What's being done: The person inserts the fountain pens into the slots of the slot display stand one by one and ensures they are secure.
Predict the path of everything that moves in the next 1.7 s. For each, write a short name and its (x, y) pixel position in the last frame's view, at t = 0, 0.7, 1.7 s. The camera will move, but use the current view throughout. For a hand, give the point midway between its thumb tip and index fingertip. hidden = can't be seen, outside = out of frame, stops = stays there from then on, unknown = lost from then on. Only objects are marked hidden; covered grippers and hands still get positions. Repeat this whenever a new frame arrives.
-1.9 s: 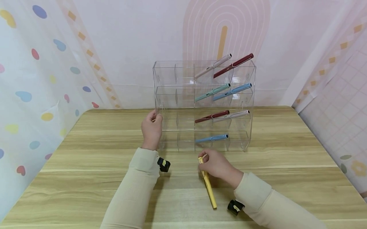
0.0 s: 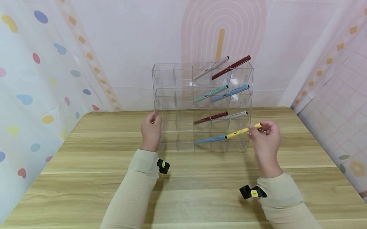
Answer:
yellow fountain pen: (243, 131) (229, 137) (229, 138)
right hand: (245, 125) (232, 132) (230, 134)

